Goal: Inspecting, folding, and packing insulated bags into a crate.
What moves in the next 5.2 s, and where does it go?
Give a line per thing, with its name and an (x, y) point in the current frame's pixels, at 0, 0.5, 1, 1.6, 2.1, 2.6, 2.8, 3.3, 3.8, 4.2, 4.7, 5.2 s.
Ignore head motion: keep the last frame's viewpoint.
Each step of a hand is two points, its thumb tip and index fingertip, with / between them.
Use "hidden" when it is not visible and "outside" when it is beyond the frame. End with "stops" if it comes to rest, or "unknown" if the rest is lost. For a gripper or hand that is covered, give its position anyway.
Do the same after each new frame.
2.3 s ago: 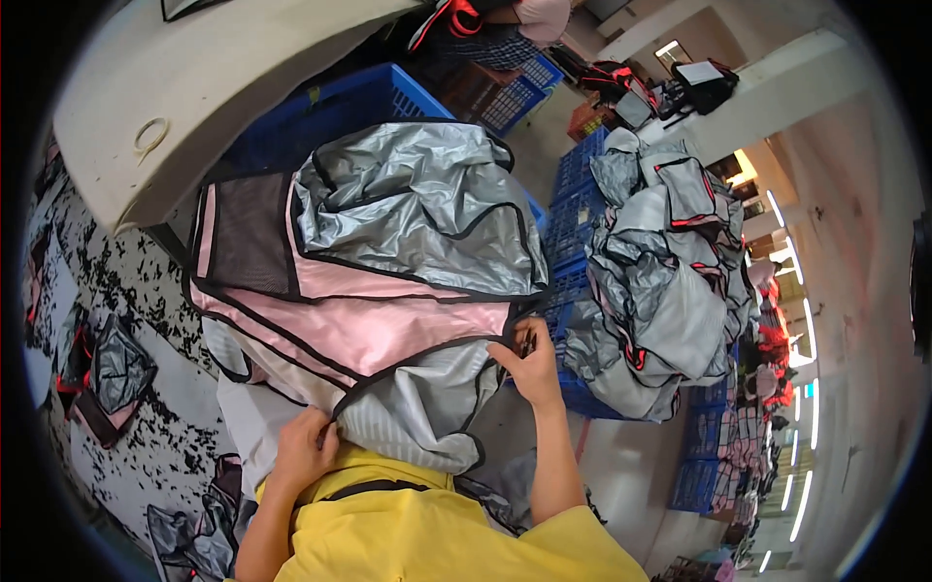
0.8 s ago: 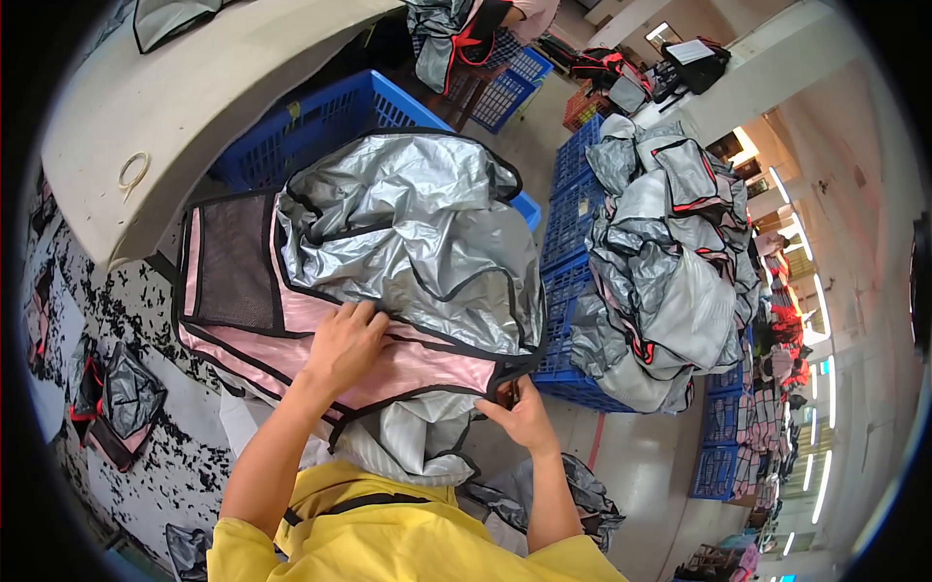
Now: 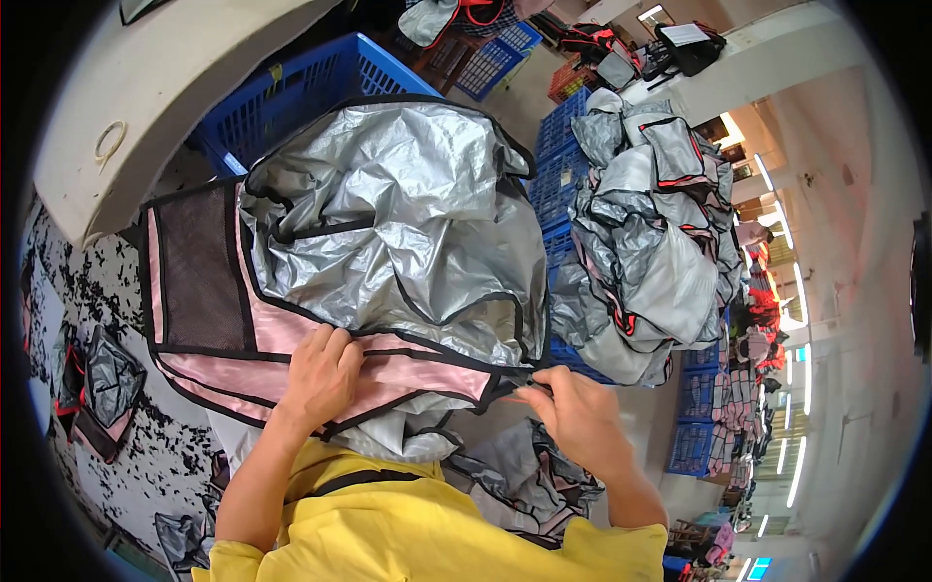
pink and silver insulated bag: (352, 269) (353, 268) (353, 270) (351, 272) (349, 275) (348, 274) (348, 273) (324, 299) (324, 297) (322, 331) (313, 344) (336, 342)
thread snips on a pink cord: hidden hidden hidden hidden hidden hidden hidden (536, 404) (441, 392) (438, 412) (483, 363) (543, 378)
left hand: (357, 361)/(353, 357) (357, 363)/(354, 358) (356, 363)/(354, 360) (357, 365)/(354, 361) (358, 367)/(355, 360) (358, 369)/(356, 361) (358, 369)/(356, 360) (384, 383)/(375, 374) (383, 388)/(376, 379) (276, 377)/(260, 377) (272, 355)/(262, 355) (241, 329)/(249, 334)
right hand: (524, 395)/(545, 383) (524, 383)/(547, 378) (518, 384)/(540, 376) (522, 378)/(541, 371) (519, 378)/(538, 371) (511, 383)/(537, 365) (515, 380)/(539, 360) (506, 409)/(508, 376) (436, 389)/(425, 369) (445, 404)/(424, 387) (488, 359)/(477, 345) (532, 369)/(529, 367)

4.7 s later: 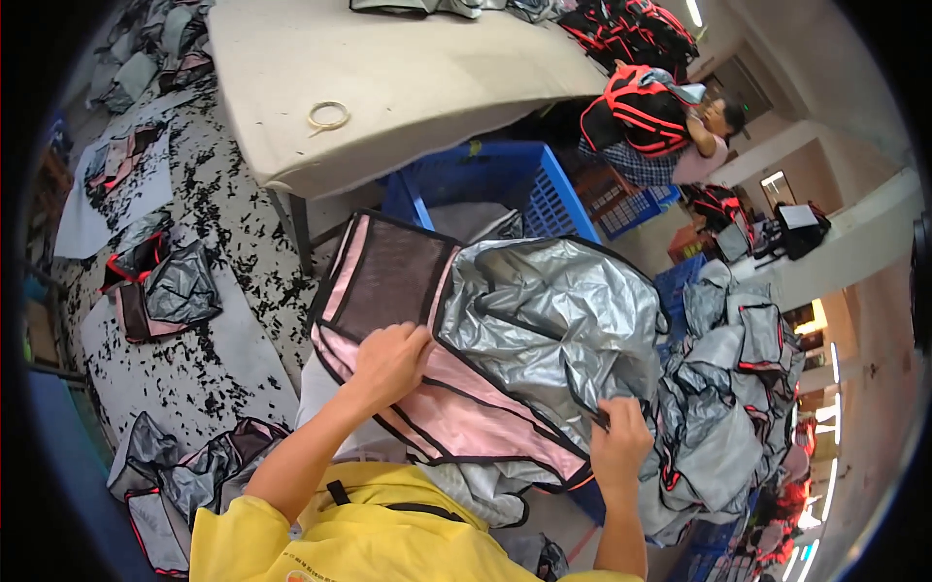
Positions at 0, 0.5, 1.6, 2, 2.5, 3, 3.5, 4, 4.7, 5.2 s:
pink and silver insulated bag: (481, 356) (511, 359) (497, 373) (493, 373) (506, 374) (500, 378) (463, 396) (467, 386) (493, 365) (513, 347)
thread snips on a pink cord: (600, 419) (630, 450) (542, 492) (659, 476) (668, 353) (631, 447) hidden hidden hidden hidden
left hand: (434, 349)/(424, 345) (451, 310)/(449, 318) (443, 265)/(458, 209) (437, 273)/(436, 269) (426, 268)/(424, 268) (409, 364)/(423, 355) (426, 450)/(443, 433) (440, 459)/(453, 439) (421, 354)/(408, 297) (579, 373)/(543, 295)
right hand: (602, 419)/(603, 402) (623, 443)/(626, 436) (550, 482)/(547, 474) (631, 461)/(637, 447) (652, 342)/(645, 363) (628, 438)/(633, 435) (660, 437)/(658, 439) (657, 407)/(664, 412) (692, 409)/(694, 422) (752, 417)/(754, 429)

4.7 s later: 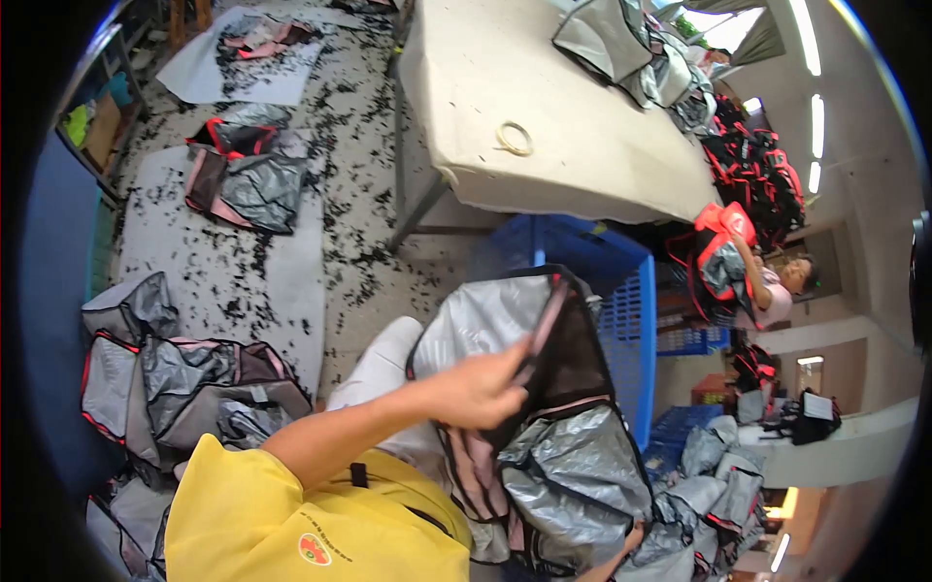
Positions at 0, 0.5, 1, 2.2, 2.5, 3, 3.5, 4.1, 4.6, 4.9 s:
pink and silver insulated bag: (539, 422) (568, 414) (544, 421) (825, 126) (753, 38) (710, 109) stops
thread snips on a pink cord: hidden hidden hidden hidden (766, 307) (662, 434) (572, 503) (539, 403) (582, 412) (620, 419)
left hand: (519, 394)/(525, 340) (630, 460)/(633, 390) (595, 439)/(588, 373) unknown
right hand: (664, 527)/(659, 538) (714, 548)/(710, 559) (691, 523)/(685, 532) (866, 312)/(859, 313) (765, 285)/(769, 280) (613, 554)/(608, 550) (578, 489)/(574, 484) (536, 395)/(526, 402) (527, 315)/(531, 325) (571, 341)/(571, 343)

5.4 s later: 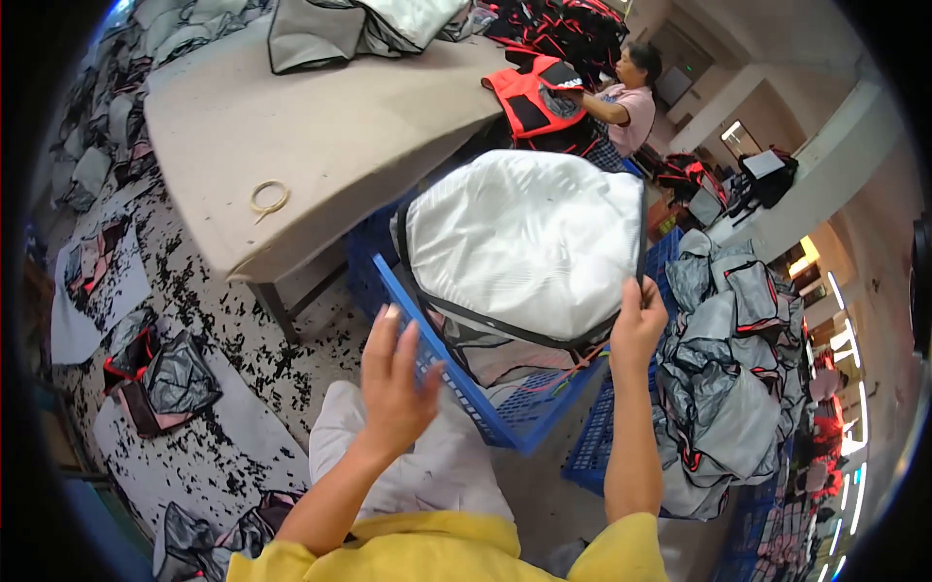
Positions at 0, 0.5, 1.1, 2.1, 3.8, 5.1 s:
white and silver insulated bag: (521, 262) (498, 333) (559, 400) (528, 413) (577, 379) (495, 413)
thread snips on a pink cord: (644, 298) (638, 416) (619, 513) (567, 519) hidden (623, 484)
left hand: (436, 361)/(424, 331) (307, 417)/(332, 413) (460, 364)/(443, 372) (411, 413)/(403, 420) (630, 513)/(639, 473) (459, 491)/(472, 482)
right hand: (634, 280)/(622, 286) (629, 410)/(619, 405) (610, 500)/(610, 512) (559, 513)/(561, 521) (585, 470)/(577, 463) (606, 476)/(601, 459)

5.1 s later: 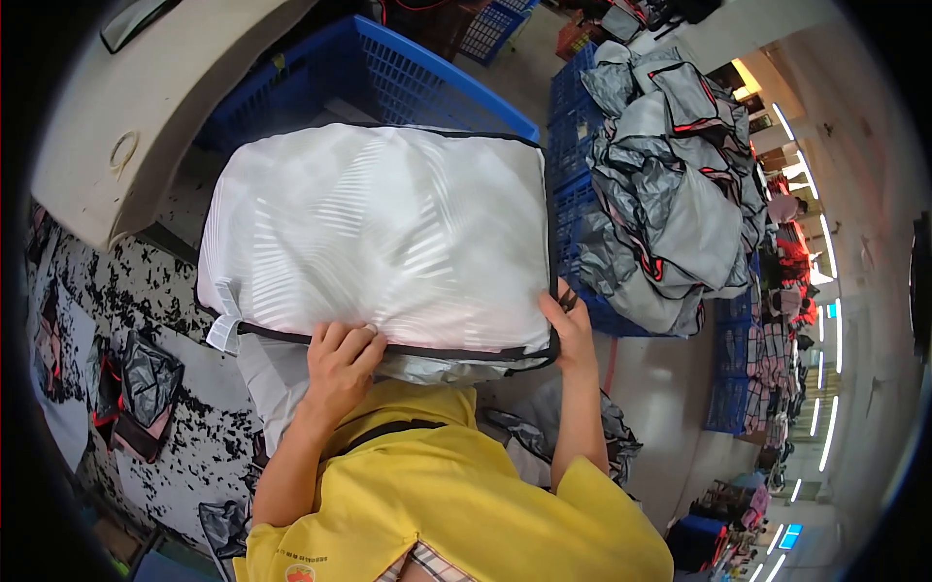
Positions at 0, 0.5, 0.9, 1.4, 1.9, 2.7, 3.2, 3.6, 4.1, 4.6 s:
white and silver insulated bag: (382, 247) (383, 244) (381, 240) (400, 234) (410, 227) (414, 225) (415, 223) (414, 225) (406, 225) (395, 228)
thread snips on a pink cord: (568, 301) (563, 297) (587, 344) (553, 346) (556, 353) hidden hidden hidden hidden hidden
left hand: (373, 354)/(380, 338) (370, 357)/(380, 338) (365, 324)/(369, 315) (375, 325)/(382, 316) (365, 318)/(374, 312) unknown
right hand: (543, 295)/(533, 275) (540, 296)/(529, 278) (566, 316)/(570, 312) (547, 331)/(556, 328) (563, 350)/(570, 328) (551, 328)/(549, 339) (545, 329)/(554, 337) (537, 343)/(552, 342) (531, 322)/(557, 313) (528, 326)/(554, 315)

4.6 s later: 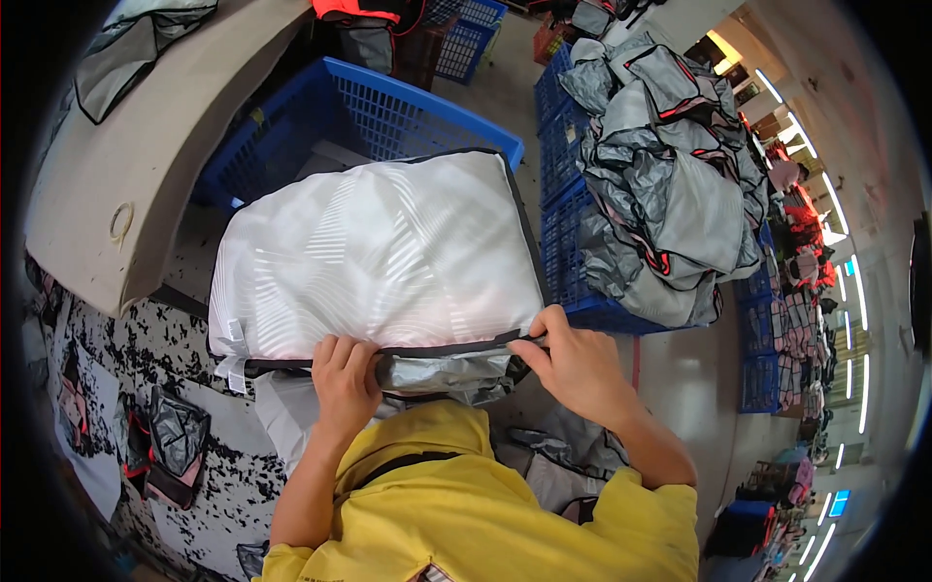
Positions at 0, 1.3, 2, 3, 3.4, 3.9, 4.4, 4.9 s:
white and silver insulated bag: (379, 269) (361, 289) (359, 292) (337, 276) (296, 289) (290, 292) (307, 284) (282, 306)
thread snips on a pink cord: hidden hidden hidden (529, 310) (316, 325) (259, 330) (291, 367) (278, 328)
left hand: (372, 357)/(374, 350) (373, 344)/(371, 340) (379, 342)/(376, 339) (241, 313)/(242, 314) (254, 359)/(258, 338) (256, 370)/(265, 349) (262, 366)/(268, 347) (255, 371)/(248, 357)
right hand: (522, 348)/(548, 333) (561, 334)/(549, 320) (551, 327)/(539, 322) (516, 306)/(514, 293) (308, 330)/(284, 332) (252, 366)/(267, 367) (292, 365)/(285, 362) (270, 355)/(284, 357)

